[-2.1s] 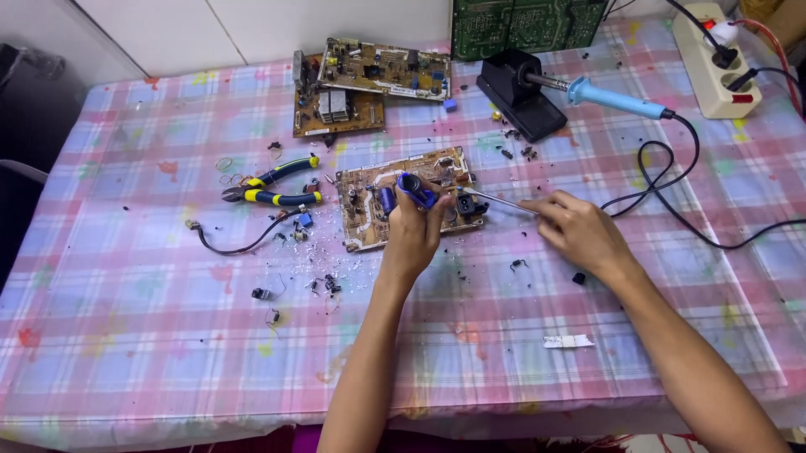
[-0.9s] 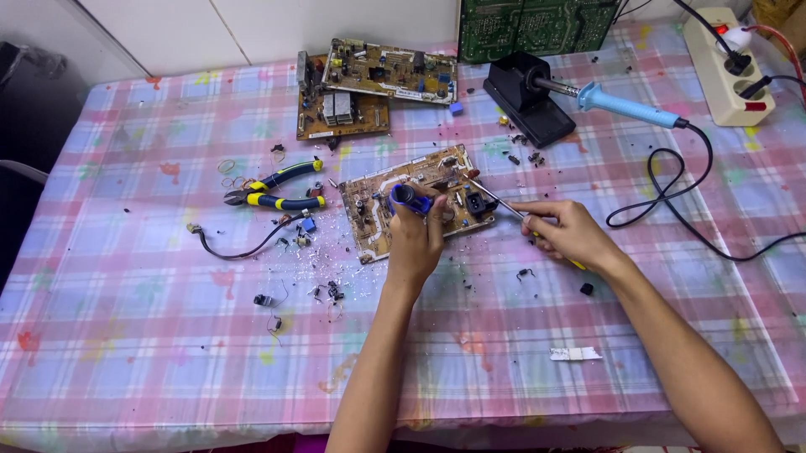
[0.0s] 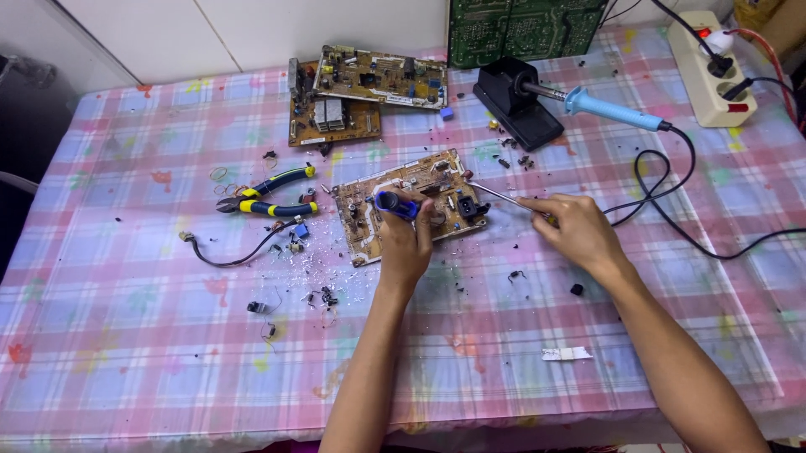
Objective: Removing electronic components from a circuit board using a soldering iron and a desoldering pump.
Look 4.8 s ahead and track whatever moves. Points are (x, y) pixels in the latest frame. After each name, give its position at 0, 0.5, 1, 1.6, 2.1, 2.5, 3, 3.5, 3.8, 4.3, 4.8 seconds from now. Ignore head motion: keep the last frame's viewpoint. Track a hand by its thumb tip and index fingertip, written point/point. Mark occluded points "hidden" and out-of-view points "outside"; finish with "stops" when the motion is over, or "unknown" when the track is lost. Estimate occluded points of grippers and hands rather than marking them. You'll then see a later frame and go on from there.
brown and green circuit board with black socket: (407, 206) (413, 205) (419, 204) (411, 207) (410, 207) (410, 207) (410, 206) (407, 205) (404, 210) (415, 189) (433, 181)
blue desoldering pump: (397, 204) (399, 206) (406, 214) (408, 208) (407, 210) (409, 211) (407, 211) (399, 228) (399, 231) (377, 275) (400, 261)
left hand: (432, 203)/(417, 202) (442, 202)/(420, 197) (440, 208)/(427, 208) (454, 210)/(424, 207) (442, 210)/(423, 208) (441, 208)/(422, 205) (447, 212)/(426, 207) (423, 211)/(405, 214) (422, 214)/(406, 218) (404, 260)/(391, 271) (425, 227)/(407, 236)
right hand: (534, 216)/(520, 206) (527, 211)/(513, 202) (527, 214)/(512, 204) (522, 219)/(506, 207) (522, 216)/(507, 205) (525, 216)/(510, 206) (537, 212)/(524, 202) (489, 229)/(484, 210) (480, 229)/(475, 224) (501, 171)/(499, 165) (515, 183)/(510, 182)

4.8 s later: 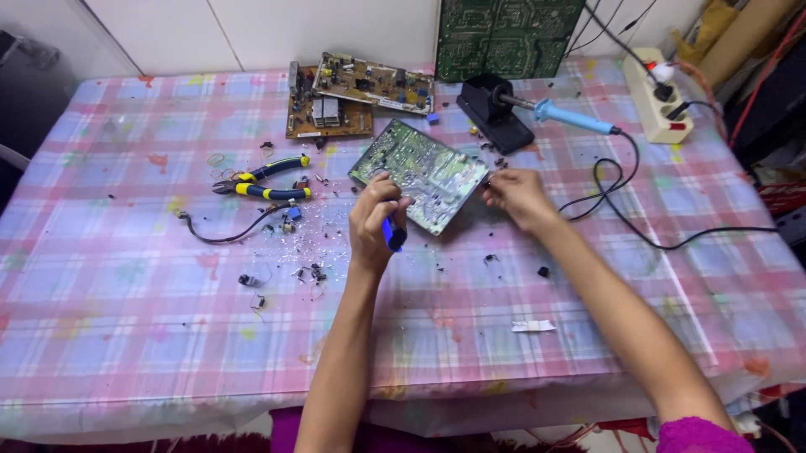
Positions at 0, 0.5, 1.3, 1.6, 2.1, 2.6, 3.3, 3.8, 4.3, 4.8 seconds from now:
brown and green circuit board with black socket: (418, 175) (416, 182) (423, 178) (423, 178) (423, 178) (423, 186) (426, 173) (420, 193) (411, 210) (405, 207)
blue desoldering pump: (389, 225) (404, 206) (424, 250) (400, 246) (396, 236) (387, 246) (399, 235) (380, 223) (375, 230) (359, 221)
left hand: (412, 197)/(396, 202) (415, 211)/(397, 192) (436, 242)/(431, 234) (421, 239)/(405, 232) (416, 231)/(399, 225) (408, 239)/(390, 238) (417, 246)/(401, 234) (400, 225)/(383, 220) (395, 230)/(377, 221) (378, 219)/(358, 212)
right hand: (491, 178)/(487, 178) (514, 236)/(508, 228) (505, 252)/(502, 250) (531, 296)/(524, 281) (465, 250)/(464, 241) (461, 226)/(474, 211) (489, 210)/(488, 191) (489, 221)/(485, 199) (487, 229)/(479, 210) (492, 195)/(487, 198)

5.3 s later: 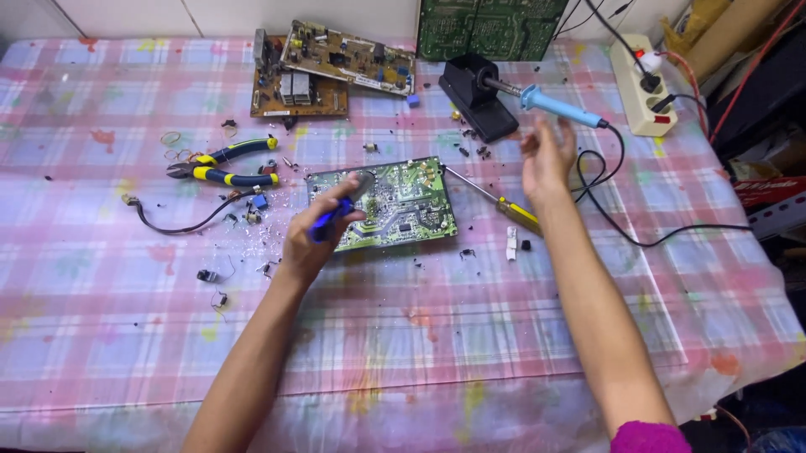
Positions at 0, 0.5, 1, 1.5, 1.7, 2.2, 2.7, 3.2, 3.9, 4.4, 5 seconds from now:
brown and green circuit board with black socket: (380, 204) (380, 204) (380, 207) (366, 199) stops
blue desoldering pump: (339, 209) (371, 229) (401, 249) (380, 238) (341, 219) (363, 225) (370, 226) stops
light blue soldering iron: (540, 101) (578, 122) (555, 171) (547, 175) (540, 178) (529, 180) (530, 180) (530, 183) (529, 198) stops
left hand: (365, 216)/(340, 205) (392, 236)/(367, 226) (424, 260)/(402, 247) (403, 245)/(382, 240) (364, 221)/(340, 217) (385, 227)/(359, 220) (394, 228)/(368, 220) (394, 227)/(371, 218) (391, 226)/(369, 216) stops
right hand: (539, 118)/(560, 116) (596, 117)/(600, 115) (585, 155)/(579, 161) (575, 159)/(572, 163) (569, 160)/(566, 164) (556, 163)/(551, 166) (554, 165)/(551, 168) (548, 170)/(548, 174) (550, 189)/(541, 191) stops

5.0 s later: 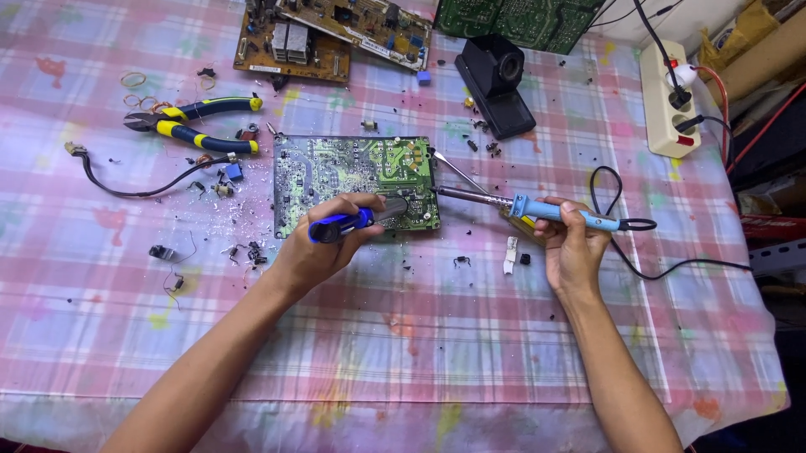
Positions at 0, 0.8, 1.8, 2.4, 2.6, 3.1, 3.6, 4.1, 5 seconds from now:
light blue soldering iron: (538, 209) (541, 205) (491, 245) (501, 239) (499, 240) (492, 245) (526, 217) (523, 215) (515, 226)
right hand: (563, 204)/(552, 202) (568, 203)/(559, 199) (497, 262)/(495, 254) (508, 254)/(505, 245) (507, 253)/(504, 246) (497, 262)/(494, 255) (558, 216)/(542, 215) (554, 220)/(539, 214) (542, 235)/(528, 227)

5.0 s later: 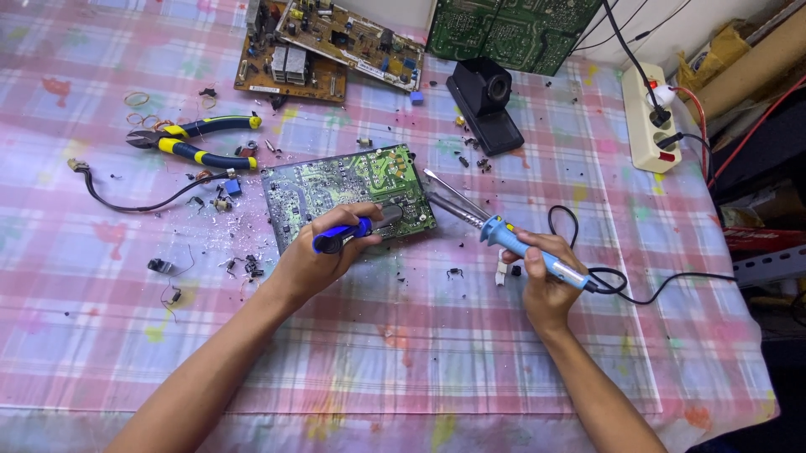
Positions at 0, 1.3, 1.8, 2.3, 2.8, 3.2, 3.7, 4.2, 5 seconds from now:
light blue soldering iron: (506, 238) (517, 223) stops
right hand: (531, 247)/(518, 239) (544, 223)/(533, 219) stops

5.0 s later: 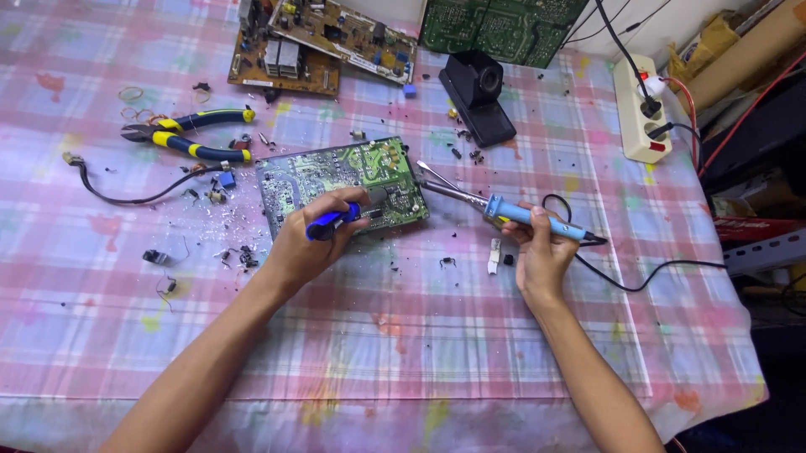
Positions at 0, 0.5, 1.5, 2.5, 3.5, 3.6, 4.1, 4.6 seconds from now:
blue desoldering pump: (348, 213) (362, 237) (349, 210) (347, 207) stops
light blue soldering iron: (509, 213) (510, 213) (511, 210) (512, 213) (499, 225) (501, 223) (500, 221) (482, 234)
left hand: (372, 217)/(346, 202) (387, 244)/(371, 233) (375, 214)/(352, 202) (374, 211)/(351, 202) (368, 207)/(343, 197) stops
right hand: (536, 207)/(525, 207) (538, 208)/(525, 207) (538, 205)/(526, 206) (538, 207)/(527, 208) (523, 228)/(508, 228) (528, 229)/(512, 226) (528, 219)/(514, 220) (494, 244)/(490, 239)

